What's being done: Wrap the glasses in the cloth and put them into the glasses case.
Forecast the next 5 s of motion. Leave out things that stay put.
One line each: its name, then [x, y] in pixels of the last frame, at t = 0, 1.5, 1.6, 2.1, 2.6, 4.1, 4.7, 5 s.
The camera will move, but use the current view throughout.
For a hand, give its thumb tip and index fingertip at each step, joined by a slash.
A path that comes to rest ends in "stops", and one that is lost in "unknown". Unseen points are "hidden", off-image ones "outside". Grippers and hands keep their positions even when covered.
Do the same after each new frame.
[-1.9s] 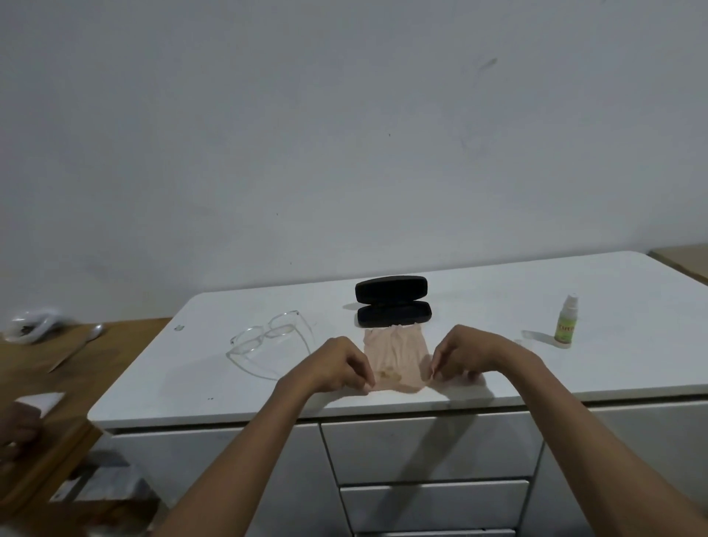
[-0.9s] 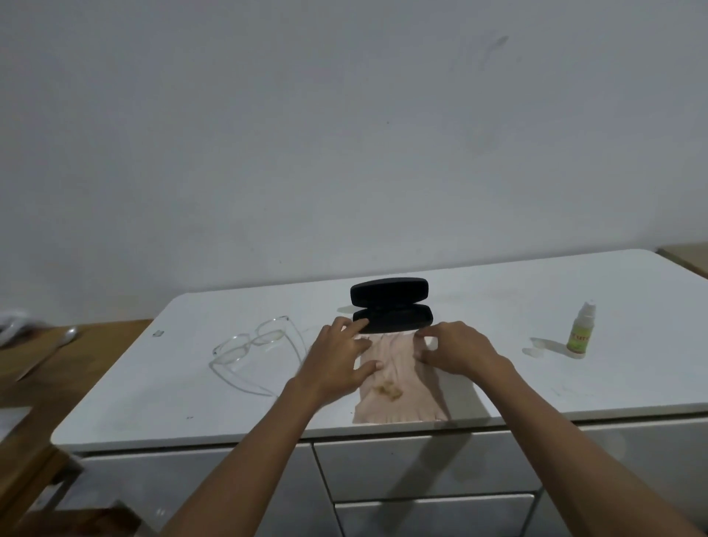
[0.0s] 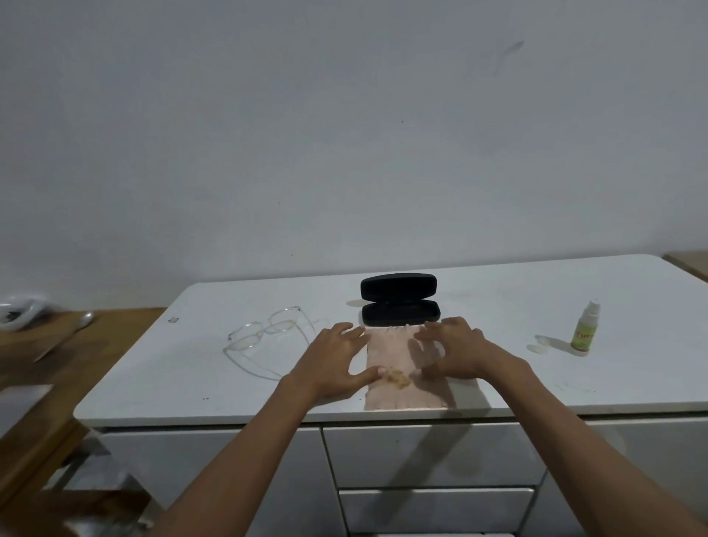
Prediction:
clear-framed glasses: [264, 330] [284, 329] [305, 327] [388, 349] [400, 356] [401, 350] stops
left hand: [384, 368]/[370, 332] [247, 315]/[249, 309] [270, 310]/[271, 305] [353, 326]/[353, 323] [364, 334]/[363, 331] [368, 339]/[371, 334] [346, 339]/[365, 341] [335, 344]/[355, 336]
right hand: [417, 371]/[416, 335] [324, 298]/[321, 297] [346, 293]/[344, 290] [431, 311]/[427, 304] [441, 319]/[437, 314] [446, 330]/[437, 331] [450, 330]/[439, 341] [459, 334]/[448, 333]

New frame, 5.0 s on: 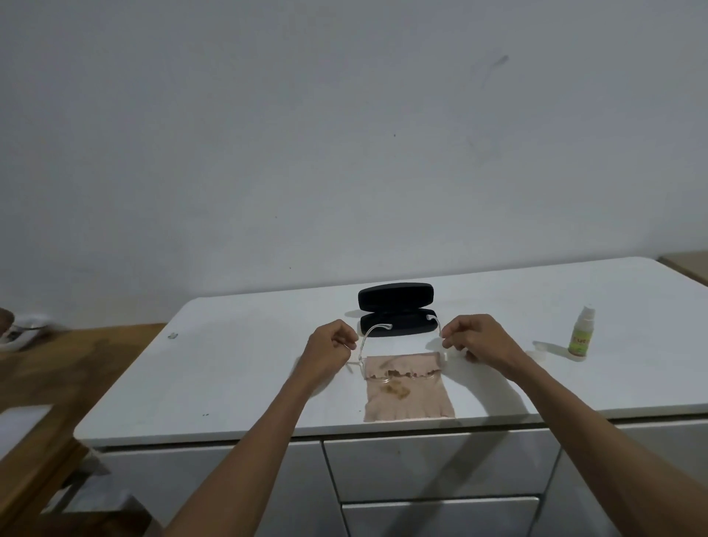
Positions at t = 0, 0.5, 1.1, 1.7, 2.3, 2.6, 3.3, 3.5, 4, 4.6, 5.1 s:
pink cleaning cloth: [406, 386] [403, 389] [400, 377] [400, 365] [398, 371] [398, 371] [398, 371] [396, 373] [400, 371] [399, 369] [397, 328]
clear-framed glasses: [399, 359] [399, 359] [399, 359] [399, 359] [401, 359] [401, 357] [394, 362] [396, 362] [401, 363] [400, 361] [398, 322]
left hand: [334, 356]/[353, 348] [377, 421]/[375, 404] [372, 380]/[372, 381] [370, 353]/[365, 363] [365, 357]/[364, 343] [362, 353]/[370, 340] [344, 350]/[369, 336] [379, 359]/[378, 338] [385, 384]/[384, 351] [381, 380]/[386, 352] [380, 339]/[383, 315]
right hand: [457, 343]/[446, 343] [444, 411]/[440, 401] [436, 373]/[436, 377] [436, 345]/[428, 344] [440, 346]/[451, 329] [441, 339]/[439, 334] [411, 351]/[402, 345] [419, 358]/[411, 338] [418, 382]/[413, 349] [418, 376]/[412, 346] [419, 340]/[412, 314]

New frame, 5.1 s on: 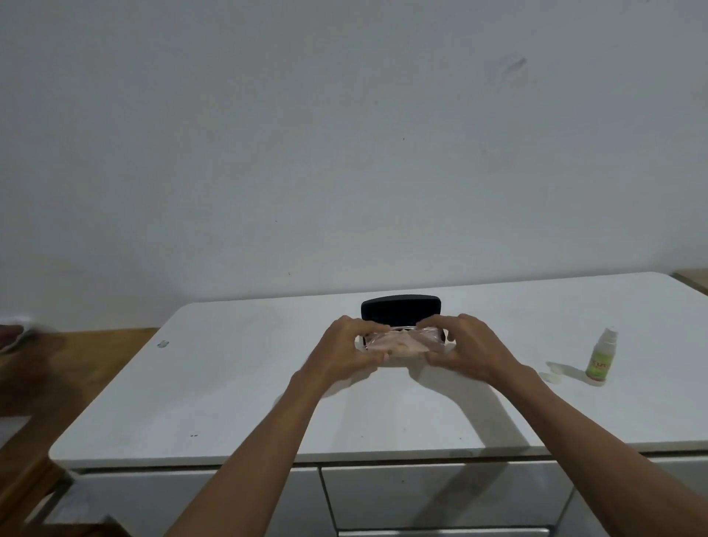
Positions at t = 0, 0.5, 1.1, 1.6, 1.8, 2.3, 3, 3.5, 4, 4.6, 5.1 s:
black glasses case: [402, 319] [402, 319] [402, 319] [402, 319] [402, 319] [402, 319] [403, 322] [403, 326] [404, 331] [403, 336] [394, 295]
left hand: [384, 356]/[388, 329] [384, 344]/[388, 318] [380, 342]/[385, 323] [381, 336]/[383, 322] [384, 347]/[388, 342] [375, 351]/[380, 350] [375, 295]/[370, 296] [380, 308]/[377, 310] [379, 336]/[375, 323] [384, 353]/[376, 325] [375, 310]/[368, 290]
right hand: [426, 357]/[418, 329] [423, 342]/[416, 319] [425, 337]/[418, 322] [422, 330]/[423, 325] [432, 345]/[424, 348] [448, 365]/[440, 361] [428, 291]/[426, 295] [427, 306]/[430, 310] [432, 331]/[434, 327] [426, 352]/[428, 332] [414, 305]/[417, 290]

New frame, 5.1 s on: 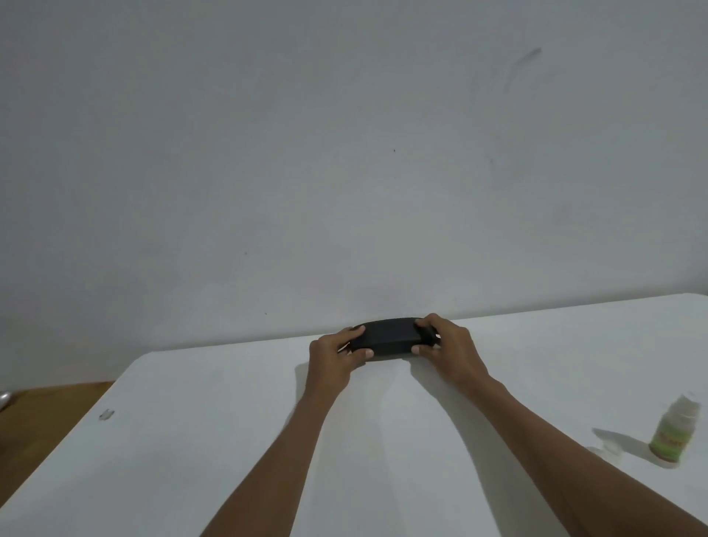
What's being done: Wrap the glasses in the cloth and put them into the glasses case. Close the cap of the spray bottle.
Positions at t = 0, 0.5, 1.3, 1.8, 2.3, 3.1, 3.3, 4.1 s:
small spray bottle with green label: [675, 430] [675, 430] [675, 430] [672, 430] [664, 423] [663, 424] [664, 415] [472, 316]
small clear bottle cap: [611, 452] [611, 452] [611, 452] [608, 444] [663, 376] [683, 395] [671, 387] [472, 295]
left hand: [369, 357]/[360, 331] [365, 347]/[357, 324] [554, 430]/[544, 396] [618, 462]/[624, 440] [673, 391]/[668, 369] [685, 407]/[687, 396] [672, 409]/[630, 364] [429, 377]/[394, 354]
right hand: [416, 350]/[418, 329] [412, 340]/[411, 323] [601, 336]/[594, 315] [670, 432]/[685, 402] [666, 432]/[673, 404] [667, 433]/[667, 408] [671, 406]/[667, 407] [469, 321]/[475, 309]

